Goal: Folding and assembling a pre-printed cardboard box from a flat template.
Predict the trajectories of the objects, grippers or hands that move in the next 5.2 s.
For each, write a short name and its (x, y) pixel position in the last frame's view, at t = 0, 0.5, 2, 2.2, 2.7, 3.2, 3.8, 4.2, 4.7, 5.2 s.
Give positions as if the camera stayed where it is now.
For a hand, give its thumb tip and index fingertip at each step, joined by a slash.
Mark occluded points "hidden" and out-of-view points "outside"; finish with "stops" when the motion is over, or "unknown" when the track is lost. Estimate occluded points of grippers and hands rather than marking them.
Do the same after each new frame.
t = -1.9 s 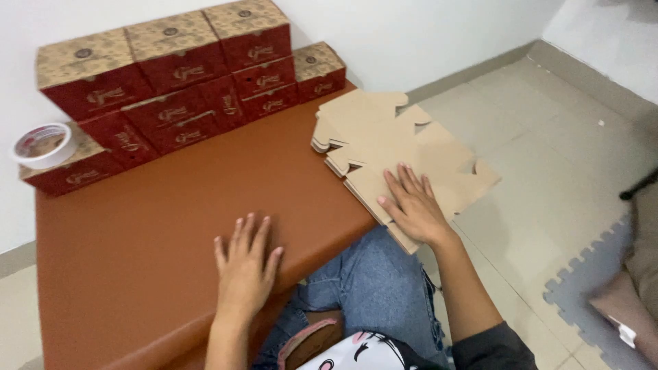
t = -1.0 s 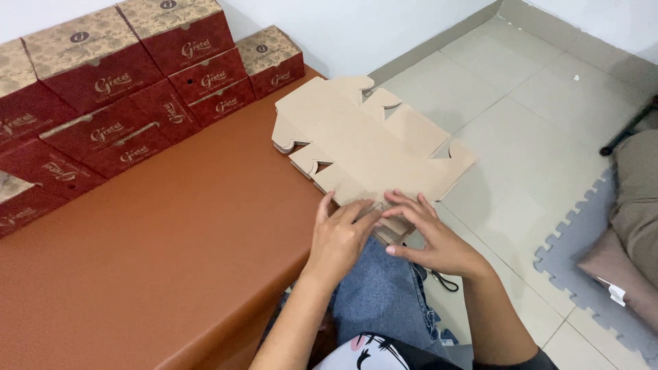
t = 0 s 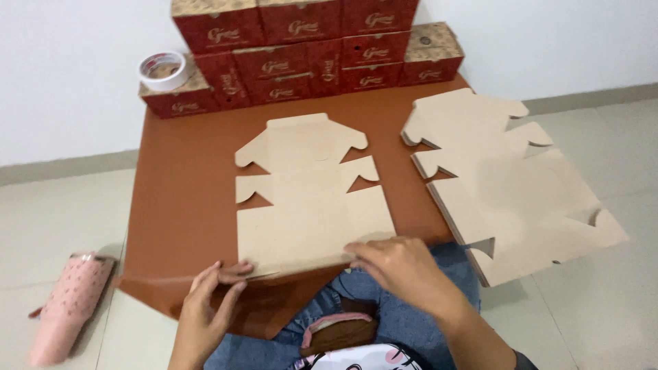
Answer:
red and tan cardboard box template: (308, 195) (307, 195) (310, 220) (309, 209) (306, 208) (309, 199) (304, 203) (311, 198) (312, 203) (304, 173)
left hand: (244, 287)/(244, 289) (255, 261)/(229, 221) (246, 289)/(251, 275) (240, 245)/(237, 235) (249, 232)/(237, 202) (299, 217)/(292, 185) (245, 216)/(235, 191) (238, 214)/(229, 193) (275, 215)/(243, 171) (232, 189)/(242, 181)
right hand: (359, 262)/(348, 247) (351, 236)/(345, 213) (389, 253)/(388, 244) (377, 222)/(384, 193) (361, 213)/(356, 192) (306, 224)/(300, 192) (314, 212)/(320, 179) (267, 229)/(267, 197) (337, 199)/(344, 157) (360, 170)/(330, 163)

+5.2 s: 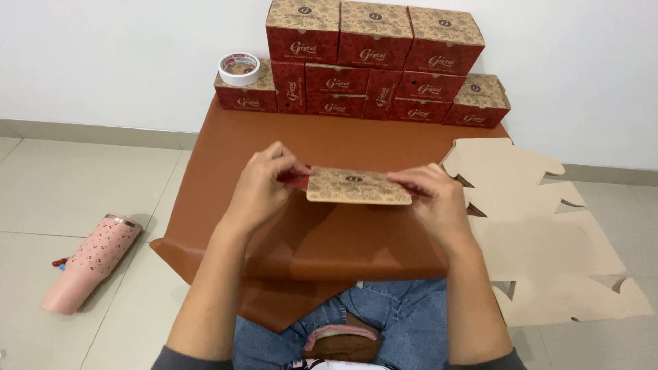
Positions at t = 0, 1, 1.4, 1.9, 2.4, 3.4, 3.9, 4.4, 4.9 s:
red and tan cardboard box template: (353, 185) (339, 211) (334, 212) (336, 209) (342, 207) (337, 212) (338, 212) (343, 210) (333, 213)
left hand: (294, 184)/(306, 178) (302, 207)/(283, 184) (296, 203)/(301, 190) (288, 203)/(298, 188) (336, 210)/(334, 185) (338, 216)/(329, 189) (307, 205)/(288, 175) (336, 215)/(323, 183) (321, 207)/(317, 185)
right hand: (409, 191)/(386, 178) (377, 203)/(388, 181) (323, 213)/(337, 187) (349, 202)/(361, 179) (375, 208)/(395, 185) (345, 192)/(358, 167) (351, 242)/(363, 209) (352, 238)/(364, 207) (341, 221)/(347, 189)

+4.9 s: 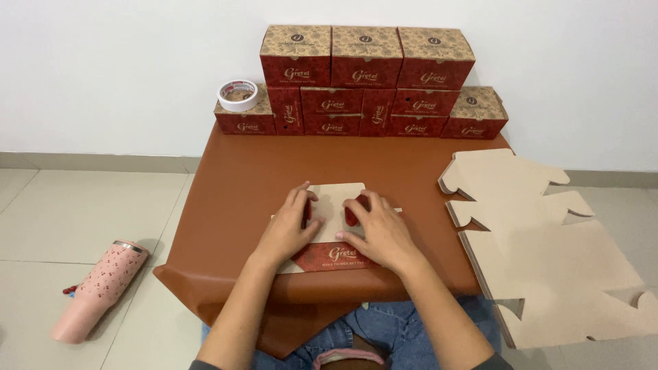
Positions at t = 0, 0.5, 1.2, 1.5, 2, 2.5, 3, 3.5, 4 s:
red and tan cardboard box template: (332, 229) (332, 234) (329, 236) (339, 237) (333, 238) (331, 247) (314, 228) (313, 237) (308, 234)
left hand: (320, 224)/(315, 202) (294, 229)/(286, 209) (304, 225)/(308, 201) (307, 225)/(302, 197) (316, 178)/(308, 182) (315, 182)/(310, 192) (265, 186)/(268, 184) (213, 232)/(209, 229) (198, 207)/(234, 201)
right hand: (340, 237)/(345, 205) (385, 218)/(379, 193) (352, 218)/(352, 197) (314, 224)/(308, 199) (393, 241)/(392, 214) (342, 285)/(347, 245) (375, 241)/(371, 241) (412, 226)/(388, 226) (339, 277)/(344, 245)

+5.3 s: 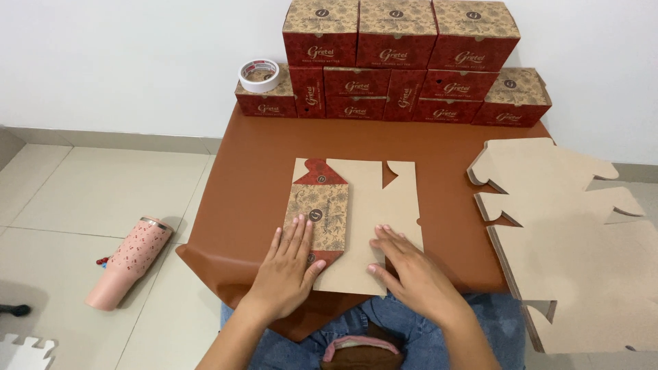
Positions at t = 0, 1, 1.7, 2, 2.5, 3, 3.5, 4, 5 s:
red and tan cardboard box template: (350, 224) (327, 225) (343, 208) (339, 210) (345, 209) (350, 208) (338, 205) (337, 206) (341, 211)
left hand: (321, 259)/(306, 222) (257, 218)/(200, 189) (325, 276)/(324, 244) (345, 287)/(337, 244) (336, 265)/(349, 231) (323, 286)/(336, 239) (321, 234)/(325, 220) (312, 229)/(325, 220) (407, 272)/(401, 231)
right hand: (370, 268)/(375, 247) (367, 302)/(377, 243) (403, 237)/(406, 244) (404, 228)/(422, 193) (341, 270)/(358, 234) (387, 256)/(410, 221) (347, 274)/(348, 239) (320, 279)/(317, 244) (447, 263)/(436, 253)

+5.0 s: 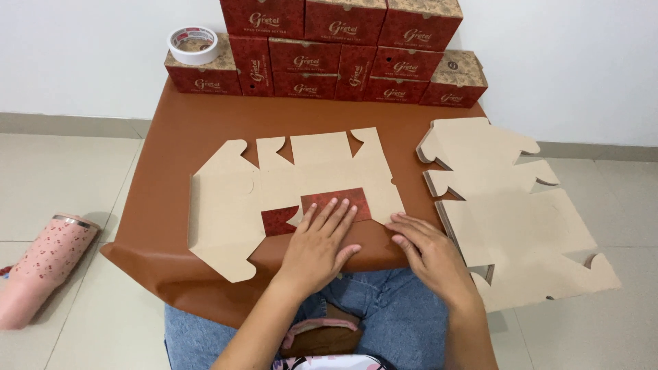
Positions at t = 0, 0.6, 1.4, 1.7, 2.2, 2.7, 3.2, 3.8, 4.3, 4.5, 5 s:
red and tan cardboard box template: (295, 190) (289, 192) (294, 191) (288, 181) (285, 180) (278, 177) (278, 180) (260, 181) (265, 179) stops
left hand: (361, 248)/(355, 209) (358, 267)/(341, 218) (350, 270)/(341, 226) (320, 301)/(298, 221) (329, 257)/(306, 205) (333, 251)/(317, 193) (329, 254)/(311, 197) (333, 256)/(302, 187) (332, 259)/(307, 200) stops
right hand: (398, 237)/(388, 228) (381, 250)/(379, 236) (378, 275)/(369, 263) (313, 290)/(309, 278) (369, 218)/(383, 208) (339, 264)/(342, 226) (341, 271)/(342, 237) (340, 224)/(323, 199) (309, 194)/(300, 177) (294, 187)/(287, 168) (322, 133)/(311, 129)

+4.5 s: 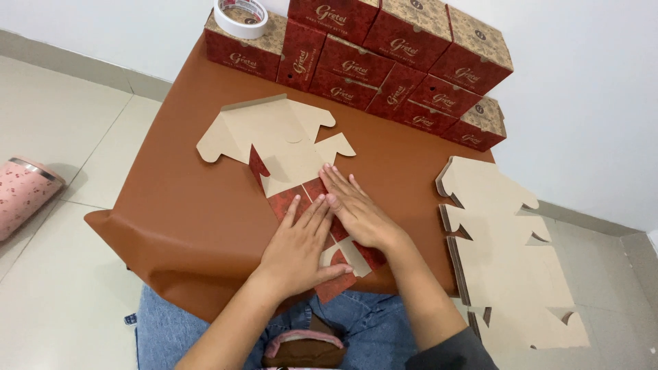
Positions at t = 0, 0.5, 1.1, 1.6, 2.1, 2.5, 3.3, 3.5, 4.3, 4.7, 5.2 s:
red and tan cardboard box template: (298, 180) (299, 180) (299, 181) (297, 181) (304, 189) (311, 193) (292, 190) (288, 190) (319, 176) (353, 180) (347, 176)
left hand: (353, 274)/(332, 211) (354, 273)/(332, 207) (354, 274)/(332, 210) (369, 253)/(333, 199) (323, 218)/(314, 175) (328, 220)/(333, 184) (323, 233)/(336, 207) (319, 232)/(335, 209) (318, 220)/(327, 216) (369, 277)/(355, 241) (332, 247)/(333, 232)
right hand: (331, 195)/(321, 173) (363, 146)/(347, 139) (313, 173)/(304, 154) (431, 203)/(417, 180) (382, 277)/(393, 262) (387, 268)/(391, 260) (367, 255)/(368, 250) (357, 257)/(352, 251) (401, 242)/(395, 235) (391, 244)/(380, 231) (367, 225)/(359, 223)

